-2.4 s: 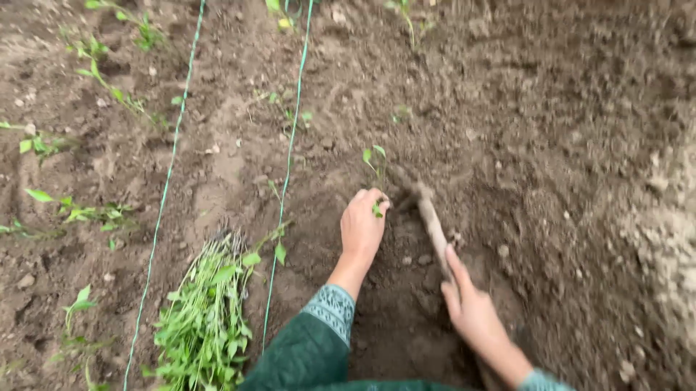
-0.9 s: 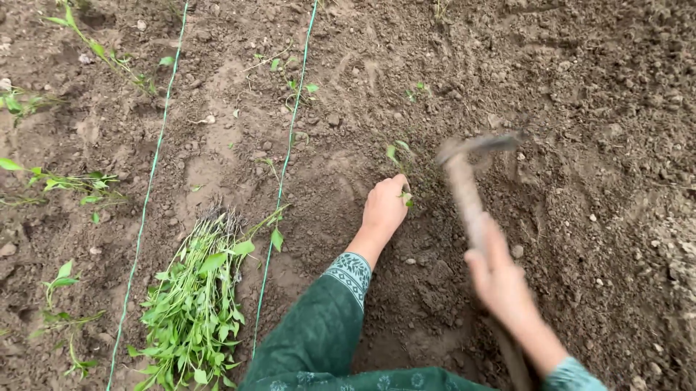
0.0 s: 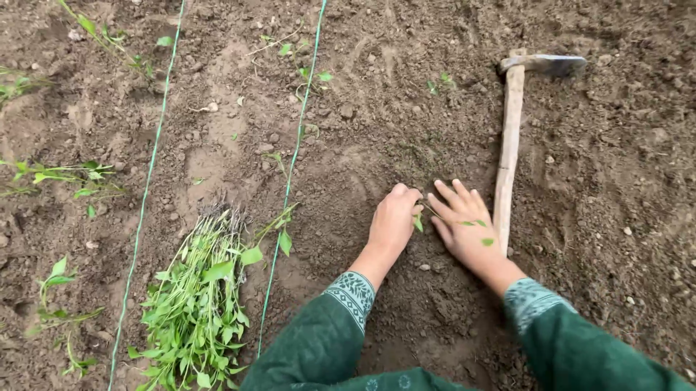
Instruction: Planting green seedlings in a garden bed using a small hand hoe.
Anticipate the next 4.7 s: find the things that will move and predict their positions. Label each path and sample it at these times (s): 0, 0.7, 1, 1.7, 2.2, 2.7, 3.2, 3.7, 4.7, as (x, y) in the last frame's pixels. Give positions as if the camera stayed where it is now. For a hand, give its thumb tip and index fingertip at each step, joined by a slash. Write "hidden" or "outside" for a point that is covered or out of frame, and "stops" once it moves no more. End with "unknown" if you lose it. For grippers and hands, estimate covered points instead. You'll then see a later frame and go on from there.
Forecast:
small green seedling with curved stem: (437, 217) (409, 190) stops
left hand: (417, 209)/(418, 199) (396, 283)/(389, 245) (353, 337)/(363, 310) (176, 276)/(185, 261) (205, 229)/(191, 230) (191, 227)/(191, 224) (180, 226)/(177, 224) (198, 230)/(195, 228) (167, 299)/(176, 303)
right hand: (436, 219)/(433, 195) (416, 274)/(424, 245) (371, 354)/(368, 311) (384, 370)/(350, 353) (252, 349)/(244, 332) (237, 348)/(229, 334) (210, 323)/(208, 310) (212, 286)/(210, 274) (165, 309)/(129, 272)

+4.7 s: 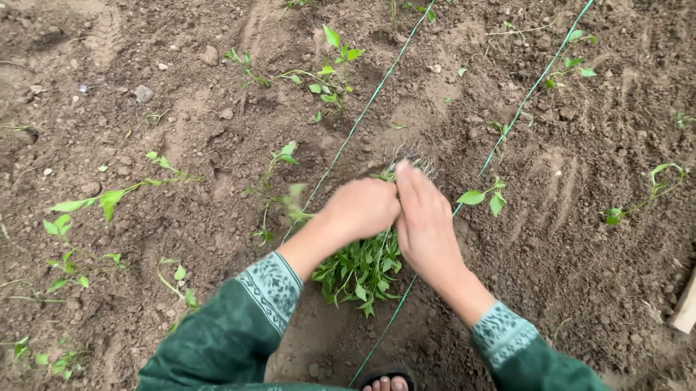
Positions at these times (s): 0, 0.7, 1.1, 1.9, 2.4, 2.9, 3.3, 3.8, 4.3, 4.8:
small hand hoe with wooden handle: (688, 306) (688, 306) (688, 306) outside outside (560, 342) (540, 340) (530, 342) (531, 333) (594, 353)
green seedling with thin stem: (326, 204) (363, 219) (416, 240) (395, 219) (394, 222) (389, 228) (381, 224) (389, 228) (397, 242) (409, 263)
left hand: (390, 203)/(385, 211) (452, 250)/(463, 214) (440, 272)/(450, 260) (433, 244)/(433, 238) (433, 246)/(434, 240) (423, 247)/(425, 243) (420, 245)/(419, 239) (423, 246)/(425, 242) (429, 252)/(432, 245) (442, 278)/(446, 271)
right hand: (405, 207)/(412, 163) (432, 250)/(431, 245) (448, 279)/(440, 285) outside (630, 314)/(642, 254) (505, 333)/(498, 274) (495, 326)/(489, 270) (488, 329)/(483, 276) (491, 317)/(488, 266) (532, 331)/(534, 276)

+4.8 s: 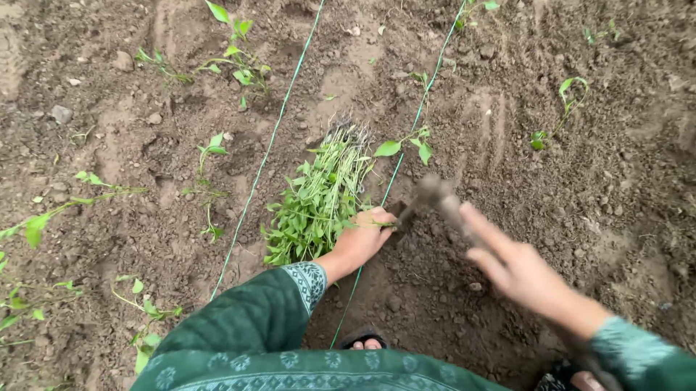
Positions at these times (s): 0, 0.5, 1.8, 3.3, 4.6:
small hand hoe with wooden handle: (489, 250) (501, 273) (572, 207) stops
green seedling with thin stem: (357, 224) (363, 225) (360, 253) (355, 230) (410, 221)
left hand: (391, 231)/(394, 223) (390, 236)/(392, 229) (391, 248)/(390, 229) (337, 137)/(325, 135) (384, 263)/(381, 226)
right hand: (468, 256)/(462, 205) (475, 264)/(464, 232) (417, 225)/(411, 191) (439, 237)/(436, 225) (395, 247)/(392, 237)

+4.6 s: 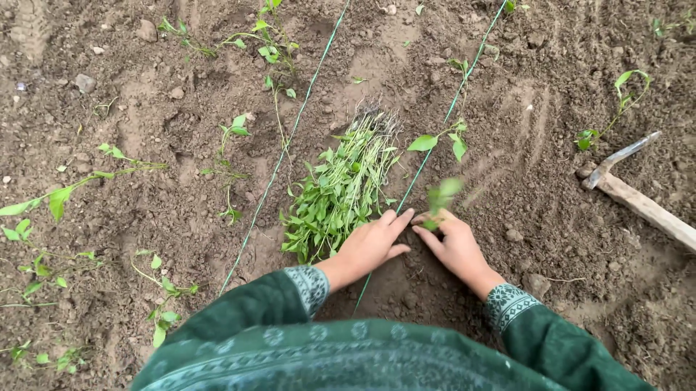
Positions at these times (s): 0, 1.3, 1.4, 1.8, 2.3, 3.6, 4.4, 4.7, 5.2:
green seedling with thin stem: (437, 206) (402, 239) (405, 235) (415, 240) stops
leafy green seedling with soil on roots: hidden hidden hidden hidden hidden hidden (328, 125) (329, 102) (354, 62)
left hand: (406, 247)/(406, 209) (404, 232)/(406, 228) (403, 233)/(407, 229) (391, 232)/(396, 223) (300, 168)/(295, 160) (362, 128)/(361, 125) (331, 102)/(335, 100) (331, 91)/(331, 80) (338, 184)/(327, 152)
right hand: (418, 232)/(416, 221) (423, 236)/(424, 229) (422, 237)/(424, 229) (428, 232)/(421, 220) (425, 204)/(422, 191) (385, 148)/(382, 139) (381, 147)/(391, 157) (358, 121)/(377, 63) (415, 36)/(419, 39)

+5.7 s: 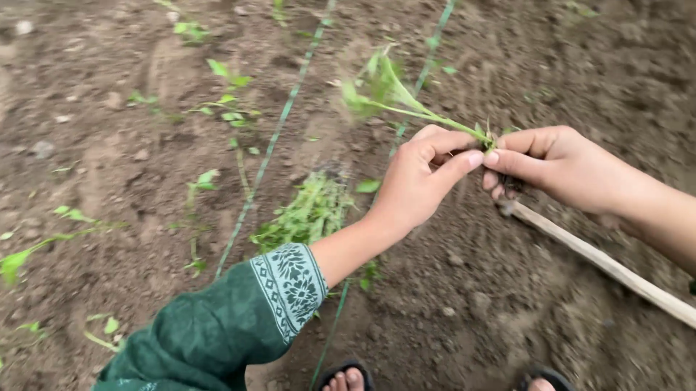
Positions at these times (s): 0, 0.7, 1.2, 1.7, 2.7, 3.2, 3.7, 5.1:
small hand hoe with wooden handle: (593, 255) (631, 261) (590, 325) (578, 341) (558, 317) (598, 318) (578, 332) (567, 345)
leafy green seedling with soil on roots: (419, 109) (525, 150) (485, 198) (502, 197) (498, 205) (497, 226) (503, 228) (525, 263)
left hand: (476, 158)/(476, 143) (490, 190)/(498, 186) (472, 221)/(478, 213) (488, 226)/(492, 220) (485, 226)/(486, 220) (486, 234)/(489, 229) (491, 245)/(493, 239) (501, 277)/(507, 272)
right hand: (496, 158)/(481, 173) (593, 242)/(590, 210) (583, 330)/(577, 285) (580, 357)/(575, 307) (557, 328)/(553, 283) (597, 333)/(602, 278) (594, 350)/(587, 302) (575, 351)/(575, 310)

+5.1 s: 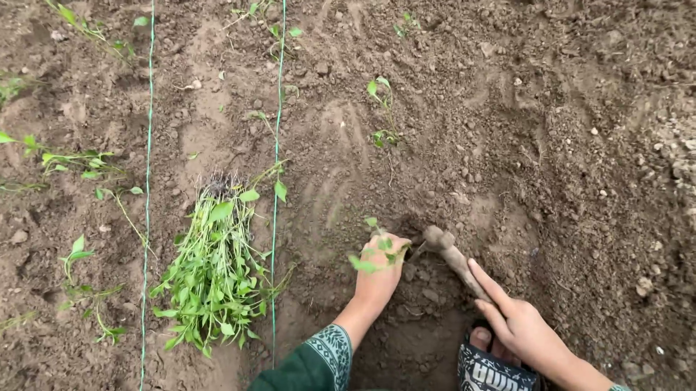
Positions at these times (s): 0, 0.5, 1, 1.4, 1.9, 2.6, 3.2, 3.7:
small hand hoe with wooden handle: (481, 291) (533, 300) (503, 200) (516, 218) stops
leafy green seedling with soil on roots: (383, 252) (400, 260) (410, 259) (418, 284) (415, 271) (422, 281) stops
left hand: (402, 251)/(406, 243) (403, 258)/(409, 248) (418, 277)/(412, 260) (406, 269)/(409, 253) (406, 273)/(409, 256) (398, 274)/(399, 238) (412, 286)/(406, 256) (376, 337)/(387, 322)
right hand: (475, 304)/(472, 261) (526, 307)/(514, 263) (485, 209)/(479, 173) (429, 269)/(416, 246) (429, 272)/(420, 255) (431, 243)/(417, 216) (422, 293)/(425, 257) (430, 336)/(422, 326)

